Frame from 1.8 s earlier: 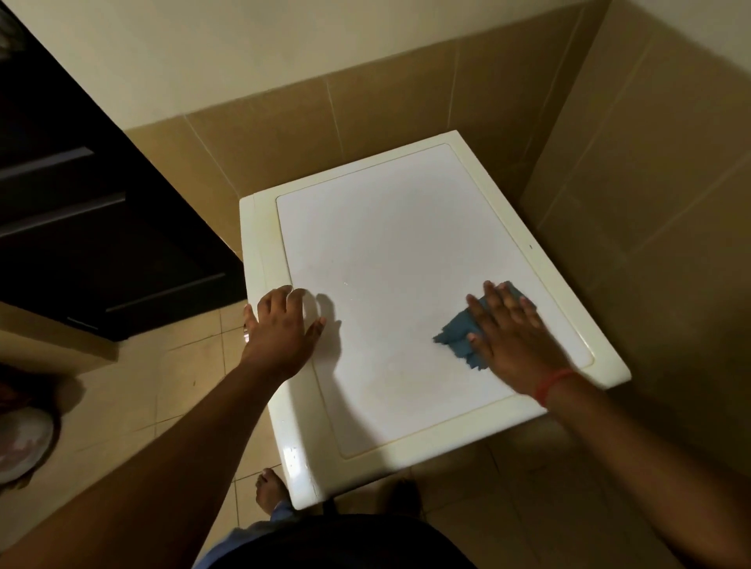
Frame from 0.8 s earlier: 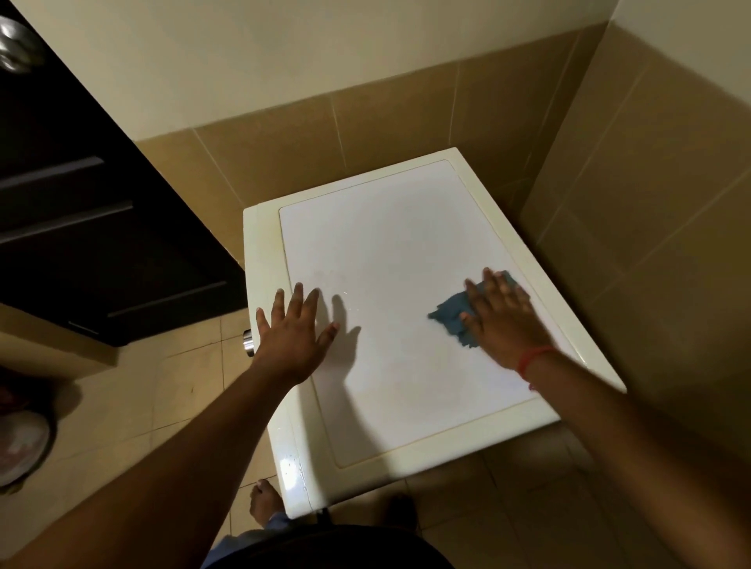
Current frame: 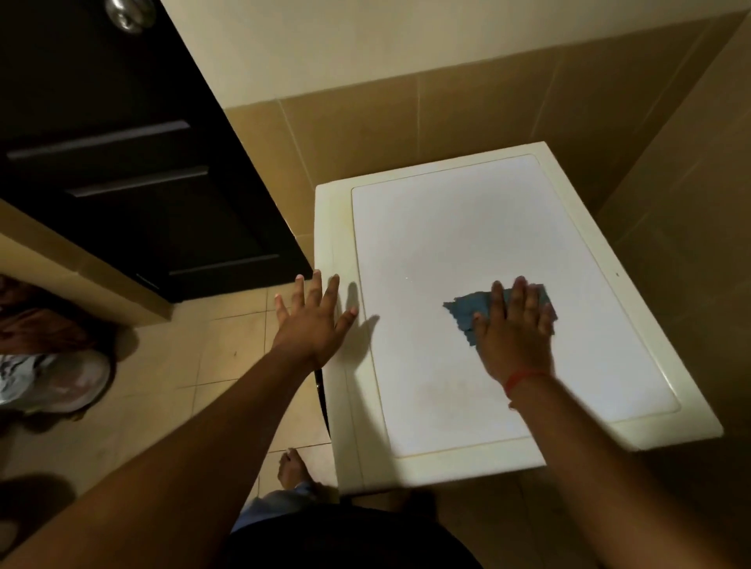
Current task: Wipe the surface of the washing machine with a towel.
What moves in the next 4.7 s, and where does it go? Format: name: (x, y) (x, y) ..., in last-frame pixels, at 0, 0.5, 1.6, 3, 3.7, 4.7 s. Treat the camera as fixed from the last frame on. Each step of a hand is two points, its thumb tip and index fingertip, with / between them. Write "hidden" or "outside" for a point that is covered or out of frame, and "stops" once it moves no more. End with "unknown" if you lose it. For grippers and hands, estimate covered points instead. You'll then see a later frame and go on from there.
blue towel: (490, 311) (349, 352) (341, 305) (555, 291) (534, 262) (326, 288)
left hand: (353, 307)/(334, 273) (320, 301)/(303, 270) (306, 297)/(290, 272) (417, 287)/(402, 251) (388, 292)/(370, 257) (292, 296)/(272, 268)
right hand: (483, 315)/(501, 292) (337, 365)/(351, 329) (321, 314)/(334, 282) (560, 292)/(564, 268) (533, 265)/(546, 242) (312, 300)/(321, 272)

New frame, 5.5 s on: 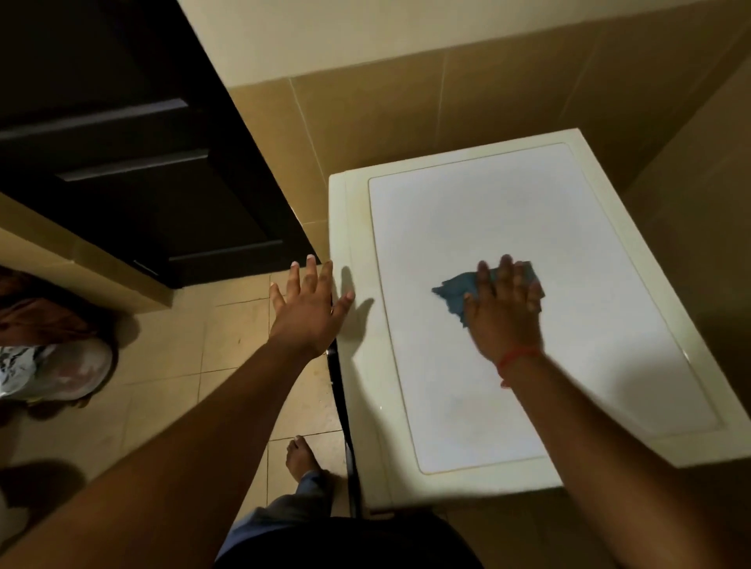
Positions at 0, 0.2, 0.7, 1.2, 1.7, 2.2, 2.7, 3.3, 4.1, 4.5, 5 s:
blue towel: (476, 291) (507, 298) (574, 282) (587, 238) (426, 301) (375, 314) (351, 307) (338, 272) (339, 182) (380, 181) (395, 260)
left hand: (349, 292)/(327, 260) (376, 300)/(354, 264) (419, 300)/(397, 262) (399, 299)/(375, 263) (343, 311)/(317, 280) (322, 309)/(302, 280) (264, 287)/(257, 262) (236, 245)/(237, 213) (297, 170)/(309, 148) (364, 162)/(381, 139) (409, 188)/(440, 171)
right hand: (473, 296)/(486, 271) (509, 304)/(510, 276) (575, 289)/(584, 265) (587, 240)/(605, 219) (427, 313)/(427, 281) (367, 322)/(379, 291) (339, 317)/(367, 287) (320, 278)/(355, 251) (323, 190)/(348, 170) (330, 182)/(364, 165) (385, 255)/(420, 258)

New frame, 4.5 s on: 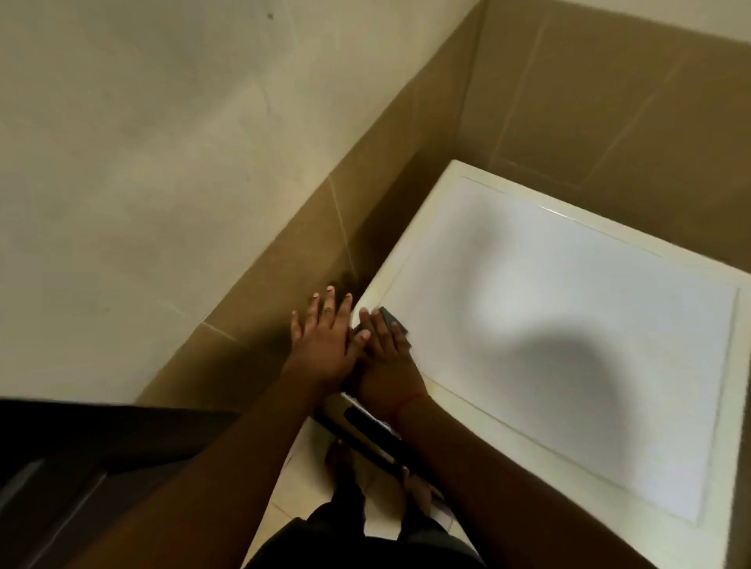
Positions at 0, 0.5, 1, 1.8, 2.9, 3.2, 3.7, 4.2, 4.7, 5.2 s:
blue towel: (385, 326) (474, 379) (571, 396) (540, 382) (384, 317) (402, 275) (429, 199) (478, 176) (562, 212) (650, 259)
left hand: (363, 326)/(346, 290) (424, 311)/(423, 273) (466, 322)/(464, 279) (514, 344)/(491, 293) (393, 271)/(386, 242) (384, 266)/(383, 240) (389, 244)/(384, 220) (370, 260)/(366, 232) (402, 257)/(395, 225) (452, 278)/(443, 243)
right hand: (341, 371)/(350, 325) (464, 385)/(487, 357) (569, 402)/(595, 379) (540, 394)/(545, 361) (368, 331)/(378, 299) (372, 288)/(387, 261) (413, 203)/(433, 182) (471, 175)/(490, 163) (554, 213)/(581, 205) (640, 256)/(671, 251)

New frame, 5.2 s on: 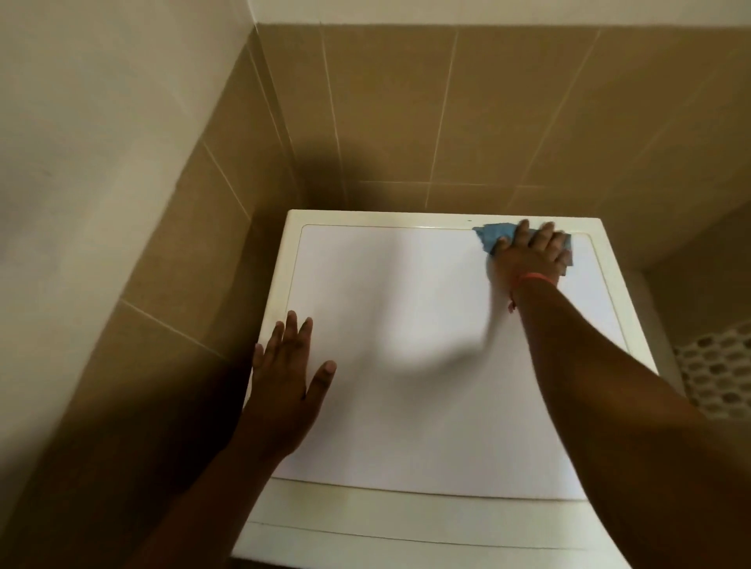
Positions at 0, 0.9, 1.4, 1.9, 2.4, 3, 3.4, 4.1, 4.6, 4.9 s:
blue towel: (515, 239) (343, 240) (324, 289) (386, 320) (339, 383) (470, 434) (468, 352) (417, 281) (532, 362) (576, 428)
left hand: (329, 362)/(308, 317) (272, 377)/(252, 328) (248, 396)/(240, 338) (291, 404)/(277, 347) (304, 405)/(270, 355) (404, 435)/(355, 380) (419, 407)/(378, 357) (367, 381)/(338, 331) (428, 378)/(402, 327) (468, 404)/(431, 349)
right hand: (506, 240)/(528, 224) (329, 244)/(346, 218) (321, 296)/(328, 269) (379, 328)/(394, 297) (314, 415)/(315, 369) (470, 448)/(460, 401) (464, 358)/(468, 322) (414, 284)/(417, 255) (528, 369)/(541, 334) (577, 440)/(586, 396)

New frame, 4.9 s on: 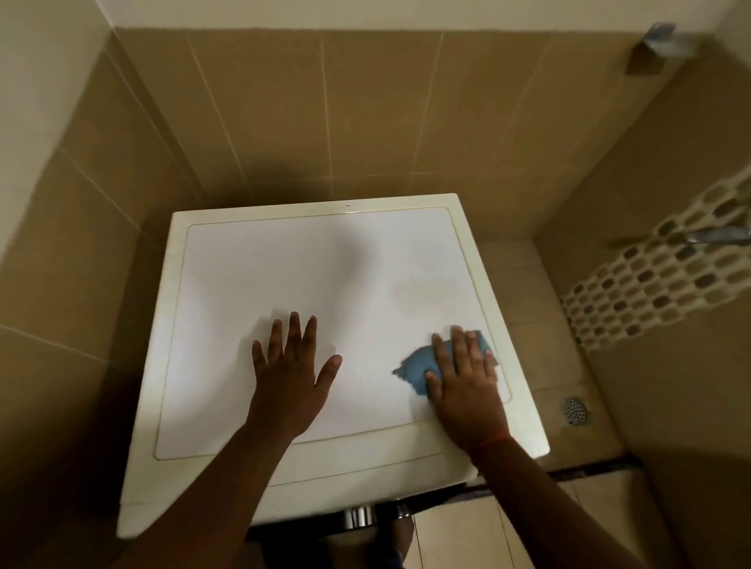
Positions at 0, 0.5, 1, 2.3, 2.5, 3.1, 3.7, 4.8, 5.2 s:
blue towel: (435, 361) (499, 422) (403, 462) (162, 518) (149, 514) (124, 521) (129, 532) (200, 544) (141, 564)
left hand: (335, 354)/(310, 317) (390, 397)/(352, 348) (299, 481)/(263, 418) outside outside outside outside outside outside
right hand: (435, 370)/(442, 335) (501, 431)/(509, 393) (399, 478)/(399, 426) (195, 540)/(117, 535) (169, 548)/(105, 532) (149, 548)/(83, 547) (165, 553)/(116, 550) (238, 559)/(208, 561) outside

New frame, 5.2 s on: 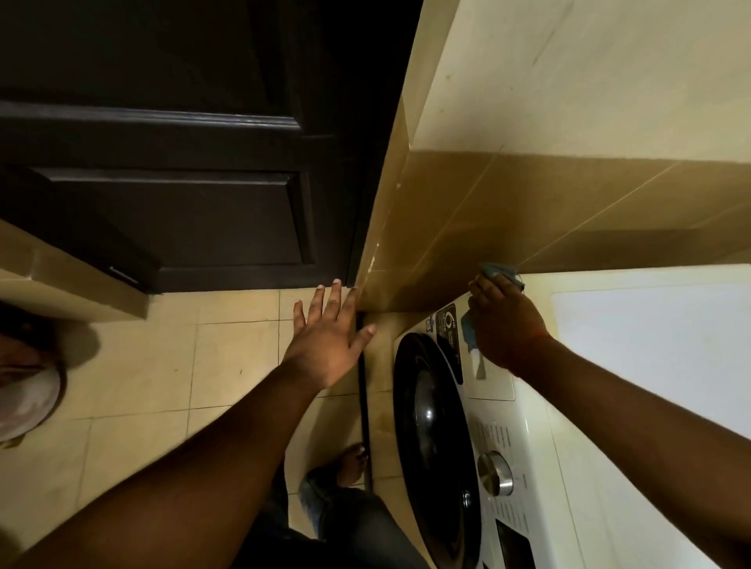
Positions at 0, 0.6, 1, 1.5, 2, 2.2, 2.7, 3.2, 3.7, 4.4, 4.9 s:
blue towel: (486, 302) (474, 316) (480, 339) (488, 373) (470, 369) (471, 327) (490, 338) (519, 358) (535, 424) (547, 499) (498, 388)
left hand: (371, 324)/(353, 285) (363, 333)/(348, 292) (360, 333)/(346, 293) (371, 332)/(357, 292) (372, 339)/(361, 298) (386, 340)/(375, 300) (407, 327)/(400, 283) (502, 308)/(519, 264) (506, 341)/(544, 312) (558, 376)/(592, 355) (556, 368)/(600, 360)
right hand: (469, 313)/(471, 280) (463, 352)/(452, 320) unknown

